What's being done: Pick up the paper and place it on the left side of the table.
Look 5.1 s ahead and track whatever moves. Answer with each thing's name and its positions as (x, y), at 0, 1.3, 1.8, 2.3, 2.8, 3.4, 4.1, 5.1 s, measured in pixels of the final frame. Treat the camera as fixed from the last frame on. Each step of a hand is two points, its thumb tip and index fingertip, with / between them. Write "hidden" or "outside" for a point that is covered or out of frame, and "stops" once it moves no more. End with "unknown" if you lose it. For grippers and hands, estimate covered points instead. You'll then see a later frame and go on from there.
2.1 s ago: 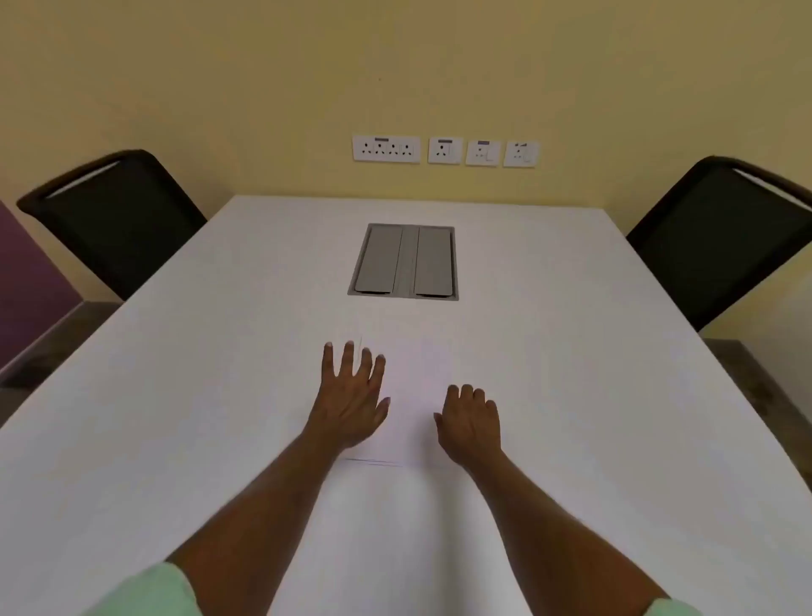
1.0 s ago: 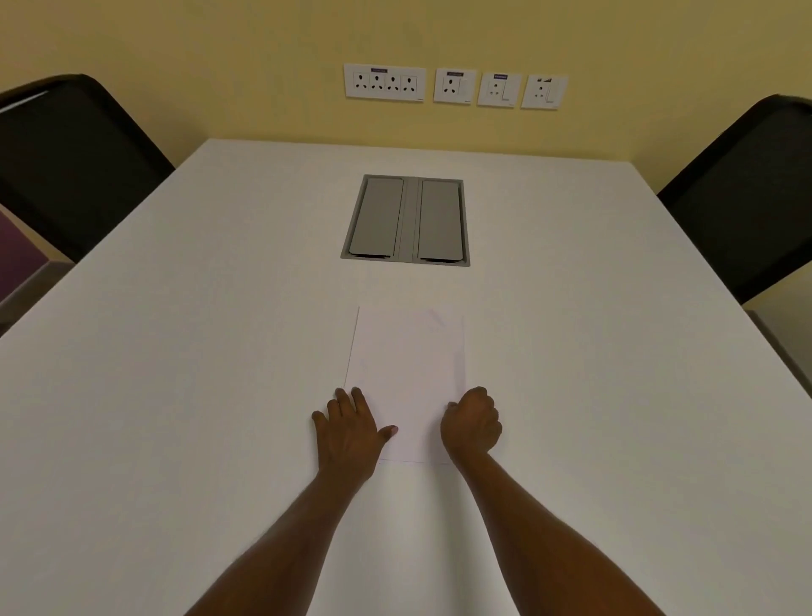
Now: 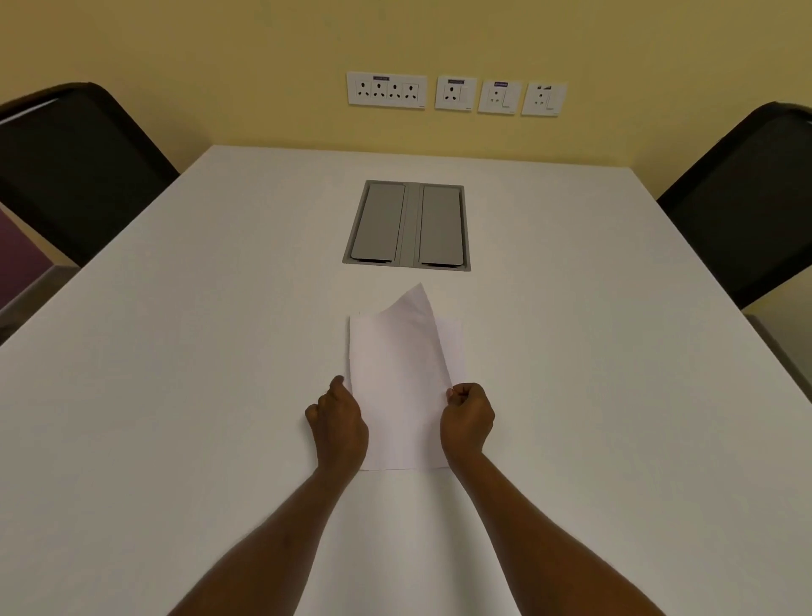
white paper sheet: (400, 385) hidden hidden hidden hidden hidden outside (50, 49)

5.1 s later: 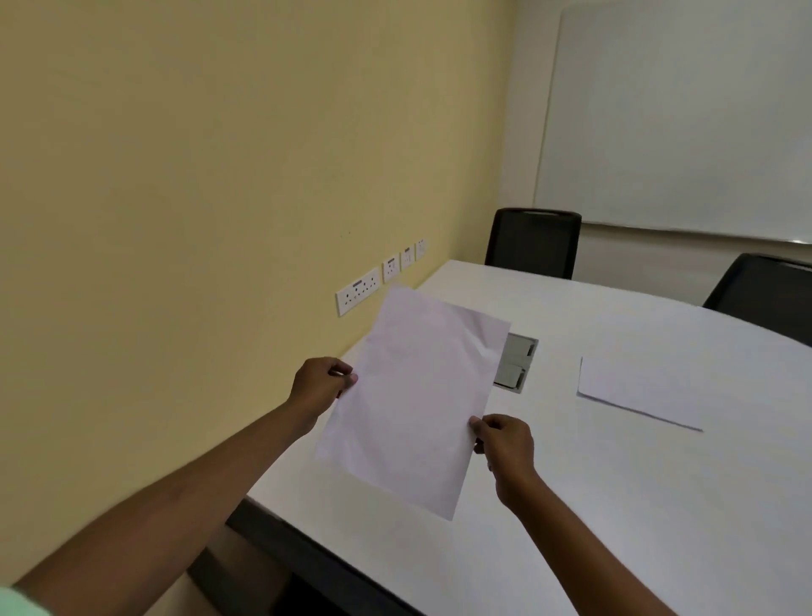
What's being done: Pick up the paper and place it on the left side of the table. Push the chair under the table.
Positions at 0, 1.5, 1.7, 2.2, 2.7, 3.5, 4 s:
white paper sheet: (417, 398) (410, 465) (408, 460) (428, 452) stops
left hand: (354, 379)/(352, 375) (377, 449)/(372, 445) (378, 442)/(370, 436) (462, 445)/(451, 431) (716, 562)/(683, 519) outside outside
right hand: (475, 418)/(469, 433) (442, 475)/(450, 482) (446, 470)/(457, 479) (505, 455)/(529, 466) (793, 585)/outside unknown

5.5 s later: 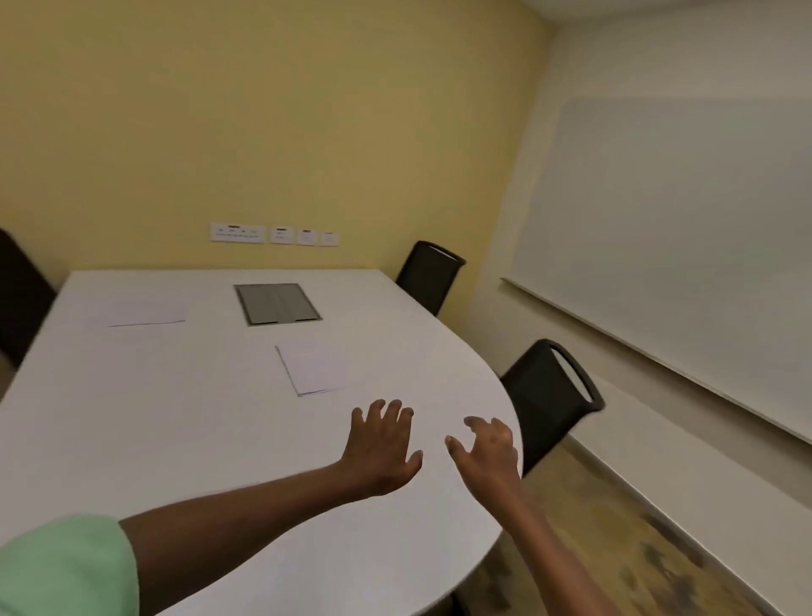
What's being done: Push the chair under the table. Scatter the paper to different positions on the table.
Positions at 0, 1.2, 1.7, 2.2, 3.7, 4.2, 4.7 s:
white paper sheet: (315, 366) (315, 366) (315, 366) (315, 366) (241, 437) (242, 476) (234, 490)
left hand: (419, 450)/(404, 411) (300, 366)/(298, 368) (293, 365)/(290, 370) (294, 371)/(289, 375) (193, 427)/(197, 423) (183, 464)/(187, 461) (184, 471)/(183, 469)
right hand: (450, 435)/(466, 419) (377, 353)/(378, 359) (355, 358)/(357, 363) (347, 361)/(350, 365) (278, 446)/(279, 445) (277, 482)/(278, 482) (279, 488)/(274, 489)

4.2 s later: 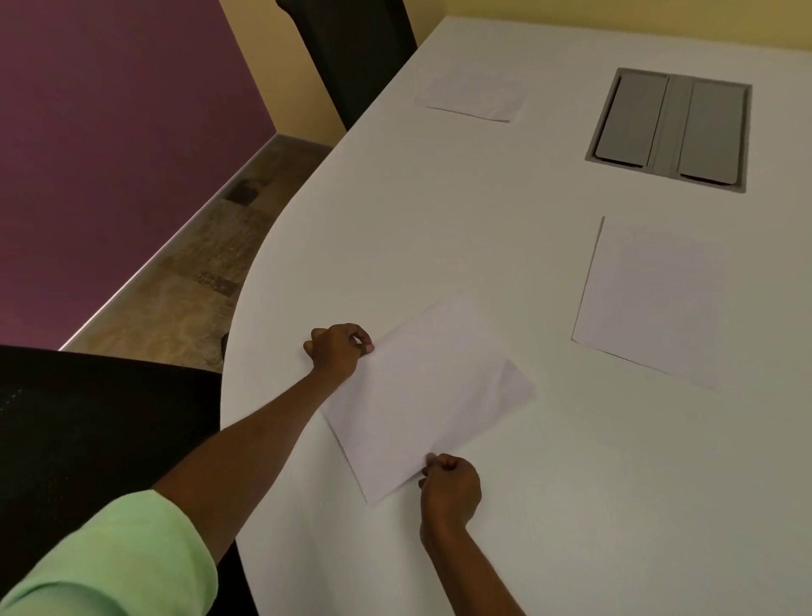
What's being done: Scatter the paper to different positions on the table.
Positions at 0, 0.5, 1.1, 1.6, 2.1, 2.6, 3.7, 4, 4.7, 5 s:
white paper sheet: (425, 394) (413, 400) (421, 363) stops
white paper sheet: (652, 298) (652, 298) (652, 298) (652, 298) (652, 298) (648, 299) outside outside outside outside
left hand: (364, 346)/(368, 346) (362, 353)/(363, 350) (479, 320)/(470, 321) (583, 276)/(571, 269) (593, 284)/(582, 281) (586, 281)/(581, 275) outside outside outside outside
right hand: (434, 459)/(430, 464) (430, 469)/(420, 470) (609, 408)/(604, 425) (728, 317)/(737, 324) (712, 316)/(714, 322) (720, 317)/(714, 313) outside outside outside outside

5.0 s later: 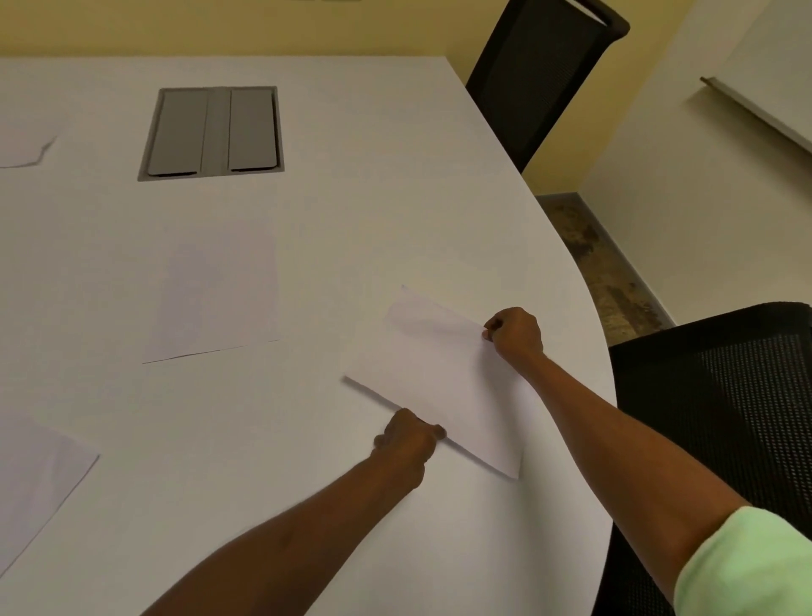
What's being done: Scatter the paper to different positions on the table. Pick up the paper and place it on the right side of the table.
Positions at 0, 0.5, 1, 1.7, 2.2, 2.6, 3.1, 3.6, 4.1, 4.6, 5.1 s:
white paper sheet: (440, 378) (440, 378) (461, 376) stops
white paper sheet: (216, 288) (216, 288) (216, 288) (217, 289) (213, 283) (254, 233) (549, 277) hidden hidden outside outside
left hand: (445, 429)/(419, 428) (389, 401)/(383, 421) (211, 310)/(200, 314) (160, 303)/(145, 305) (153, 295)/(142, 294) (159, 237)/(149, 231) (356, 239)/(355, 233) unknown
right hand: (490, 336)/(488, 334) (457, 318)/(461, 321) (312, 283)/(326, 285) (271, 287)/(273, 275) (276, 268)/(276, 268) (336, 222)/(341, 230) (787, 319)/(766, 345) unknown

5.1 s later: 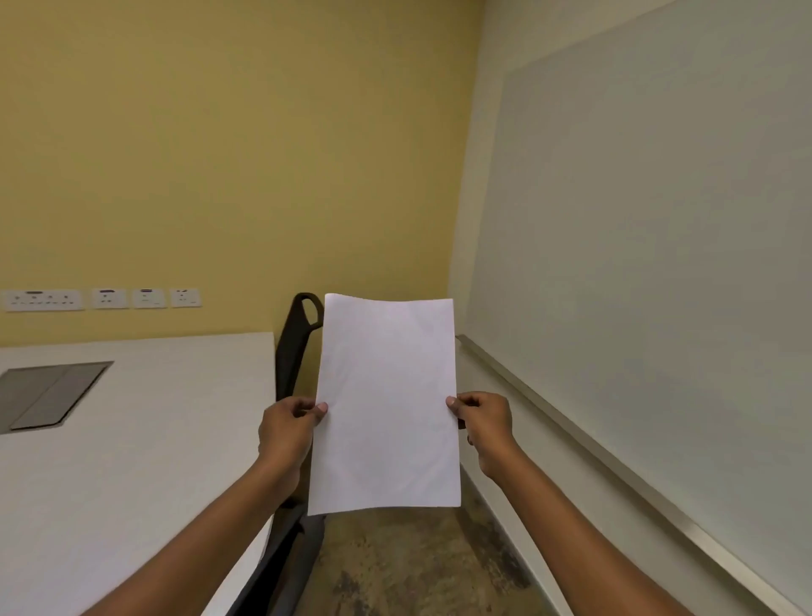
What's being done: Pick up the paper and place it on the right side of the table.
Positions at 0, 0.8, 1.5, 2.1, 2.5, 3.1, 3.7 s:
white paper sheet: (387, 404) (353, 320) (309, 283) (271, 284) (242, 306) (230, 353) (226, 370)
left hand: (324, 403)/(322, 405) (317, 331)/(317, 335) (289, 299)/(292, 304) (261, 296)/(262, 300) (237, 319)/(242, 319) (225, 368)/(227, 368) (219, 387)/(224, 389)
right hand: (449, 400)/(447, 408) (384, 304)/(385, 306) (328, 268)/(331, 271) (277, 270)/(282, 270) (245, 295)/(249, 295) (230, 344)/(237, 336) (227, 357)/(229, 356)

